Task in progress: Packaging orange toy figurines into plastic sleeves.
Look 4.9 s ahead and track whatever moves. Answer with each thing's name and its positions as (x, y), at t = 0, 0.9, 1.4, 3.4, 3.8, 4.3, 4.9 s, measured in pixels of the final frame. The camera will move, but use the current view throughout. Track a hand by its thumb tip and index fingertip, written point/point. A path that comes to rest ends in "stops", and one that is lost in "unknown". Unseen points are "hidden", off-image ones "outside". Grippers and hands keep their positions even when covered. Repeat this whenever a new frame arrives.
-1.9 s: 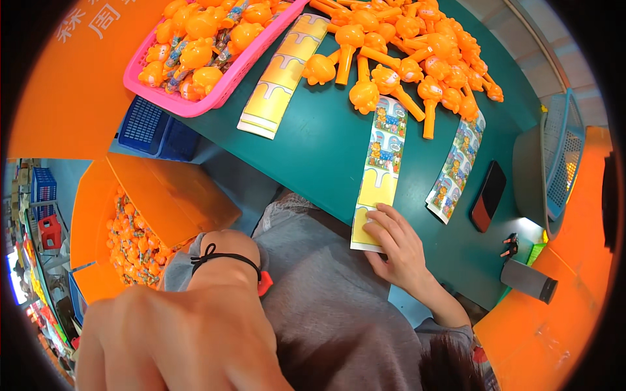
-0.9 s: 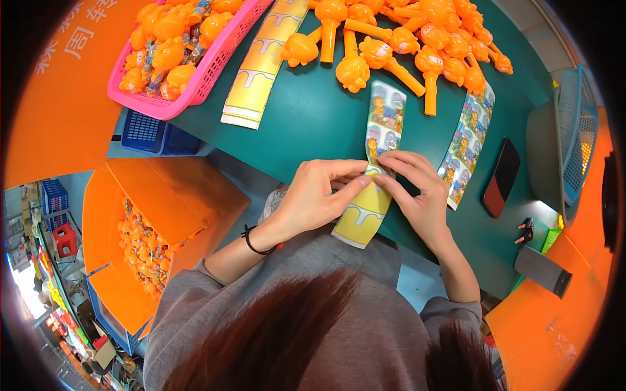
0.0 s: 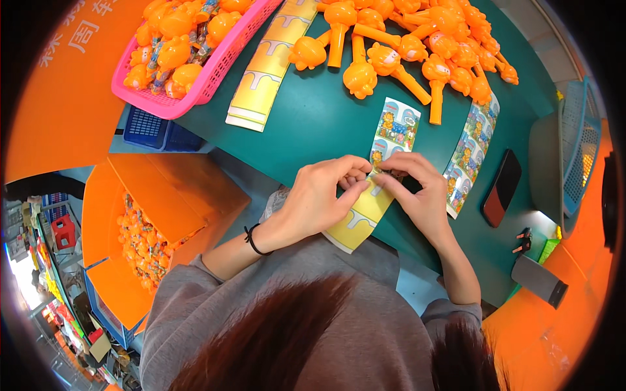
yellow sticker backing strip: (377, 178) (387, 177) (394, 147) stops
cartoon sticker label: (387, 156) (487, 134) hidden (413, 119) (432, 197) (432, 221) (430, 200)
cartoon sticker label: (399, 122) (408, 120) (406, 93) stops
orange toy figurine: (508, 73) (508, 73) (508, 73) (440, 160) (456, 158) (453, 161) (447, 160)
left hand: (364, 186)/(366, 170) (378, 214)/(399, 162) (410, 189)/(411, 176) (409, 182)/(392, 130) (397, 197)/(402, 166) (400, 210)/(397, 204) (412, 202)/(407, 197)
right hand: (384, 177)/(388, 167) (508, 135)/(502, 127) (459, 188)/(464, 187) (460, 168)/(461, 135) (483, 170)/(462, 132) (482, 171)/(458, 132) (476, 167)/(451, 132)

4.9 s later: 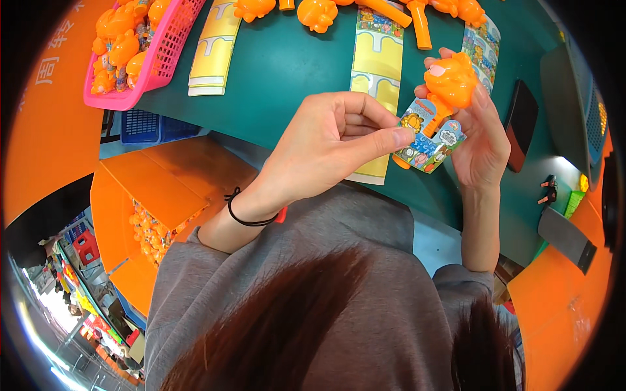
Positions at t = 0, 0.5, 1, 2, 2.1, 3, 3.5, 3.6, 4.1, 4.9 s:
cartoon sticker label: (428, 137) (426, 137) (422, 138) (379, 119) (367, 112) (406, 86) (399, 94) (392, 100) (370, 80) (354, 115)
orange toy figurine: (446, 90) (445, 91) (443, 90) (419, 93) (419, 98) (418, 99) (409, 113) (405, 118) (405, 101) (401, 120)
left hand: (402, 140)/(397, 136) (402, 141)/(394, 136) (399, 139)/(392, 133) (403, 133)/(368, 63) (400, 124)/(363, 54) (370, 97)/(363, 84) (365, 75)/(349, 35) (361, 88)/(355, 40) (371, 97)/(351, 53) (379, 126)/(382, 109)
right hand: (480, 89)/(442, 53) (477, 86)/(438, 56) (477, 84)/(440, 55) (443, 91)/(429, 68) (449, 94)/(438, 65) (442, 119)/(425, 78) (440, 123)/(406, 95) (440, 124)/(398, 104) (423, 121)/(414, 82) (416, 125)/(395, 103)

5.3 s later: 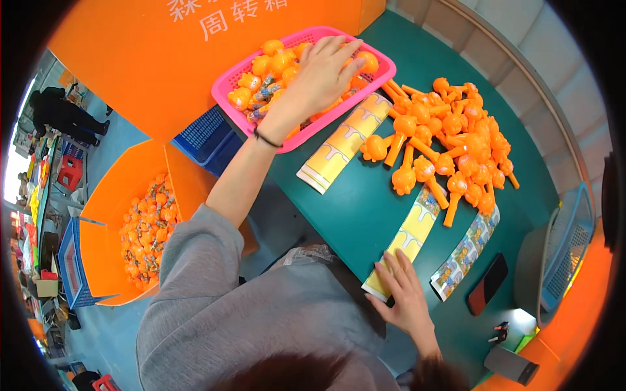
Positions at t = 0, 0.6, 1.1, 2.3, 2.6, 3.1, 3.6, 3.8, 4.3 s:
yellow sticker backing strip: (406, 242) (401, 260) (405, 275) (372, 147) (360, 151) (351, 134) (366, 146) (360, 147) (343, 147)
cartoon sticker label: (427, 201) (428, 225) (412, 257) (449, 257) (438, 256) (428, 259) (426, 259) (427, 260) (422, 240)
orange toy figurine: (364, 64) hidden hidden (374, 75) stops
left hand: (358, 56)/(353, 42) (405, 246)/(407, 243) (402, 267)/(416, 259) (376, 126)/(387, 110) (371, 119)/(379, 109) (389, 178)/(382, 135) (376, 173)/(384, 125) (371, 162)/(373, 119) (410, 244)/(413, 245)
right hand: (371, 298)/(377, 269) (351, 329)/(351, 321) (419, 269)/(424, 256) (471, 253)/(466, 251) (459, 253)/(454, 252) (450, 253)/(446, 253) (448, 252)/(443, 251) (448, 254)/(444, 253) (420, 259)/(422, 256)

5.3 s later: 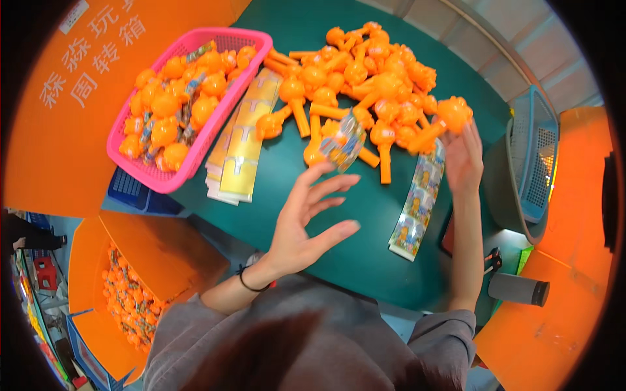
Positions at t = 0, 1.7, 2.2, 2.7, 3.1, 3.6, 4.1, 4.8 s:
cartoon sticker label: (342, 143) (386, 246) (386, 247) (385, 249) (377, 243) (355, 217) (361, 208) (359, 233)
orange toy figurine: (446, 119) (401, 213) (400, 214) (398, 214) (394, 213) (387, 221) (377, 218) (372, 235)
left hand: (354, 230)/(332, 166) (369, 251)/(364, 246) (366, 252)/(363, 248) (368, 251)/(362, 245) (372, 256)/(359, 233) (360, 235)/(333, 178) (342, 218)/(340, 211) (323, 229)/(344, 211)
right hand: (469, 126)/(457, 103) (428, 205)/(396, 185) (426, 206)/(395, 185) (424, 207)/(394, 186) (419, 206)/(392, 186) (388, 235)/(396, 192) (392, 223)/(383, 197) (395, 228)/(366, 219)

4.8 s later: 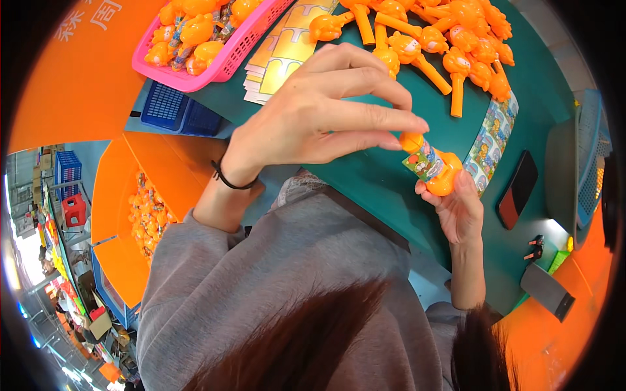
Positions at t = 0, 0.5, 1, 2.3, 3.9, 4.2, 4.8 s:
cartoon sticker strip: (490, 142) (490, 142) (490, 142) (490, 142) (486, 145) (493, 148) (464, 145)
cartoon sticker label: (424, 162) (416, 174) (427, 141) (417, 127) outside hidden hidden
cartoon sticker label: hidden hidden hidden hidden (468, 187) (471, 190) (429, 185)
orange toy figurine: (437, 169) (431, 177) (440, 155) (436, 160) outside outside outside
left hand: (384, 145)/(416, 124) (387, 165)/(412, 144) (398, 134)/(398, 120) (422, 147)/(419, 103) outside (396, 122)/(400, 104) (410, 204)/(416, 207)
right hand: (463, 169)/(428, 152) (451, 171)/(416, 158) (459, 163)/(439, 139) (434, 181)/(441, 142) (451, 211)/(473, 169) (472, 215)/(474, 201) (422, 211)/(430, 197)

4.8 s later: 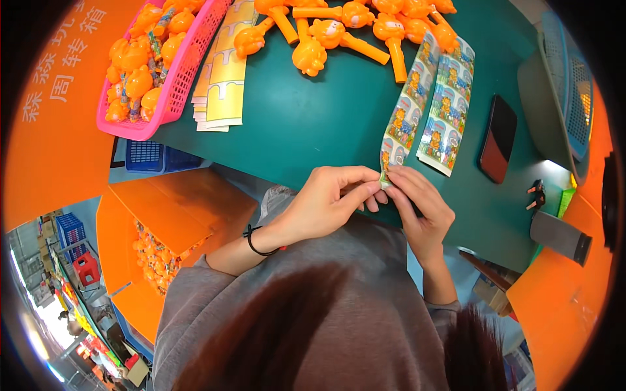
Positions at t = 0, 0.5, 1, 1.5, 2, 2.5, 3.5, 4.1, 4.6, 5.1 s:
cartoon sticker strip: (408, 109) (383, 98) (382, 98) (386, 103) (364, 117) (382, 142) (390, 150) (382, 115) stops
cartoon sticker label: (391, 161) (384, 161) (382, 160) (383, 164) (375, 185) (466, 177) (448, 164) (423, 127) (339, 69) (361, 65)
orange toy figurine: (445, 37) (445, 37) (445, 37) (445, 37) (445, 37) (445, 37) (445, 37) (445, 37) (445, 35) (419, 115)
left hand: (375, 187)/(385, 188) (372, 184)/(381, 180) (371, 182)/(378, 179) (369, 185)/(374, 184) (371, 208)/(392, 125) (366, 218)/(385, 143) (402, 152)/(403, 96) (387, 145)/(396, 139) (328, 119)/(319, 83) (379, 143)/(352, 84)
right hand: (392, 190)/(395, 174) (391, 180)/(390, 170) (389, 178)/(388, 170) (391, 177)/(390, 167) (383, 192)/(383, 191) (490, 183)/(482, 174) (478, 173)/(474, 170) (418, 161)/(420, 158) (448, 48)/(454, 23) (431, 136)/(432, 87)

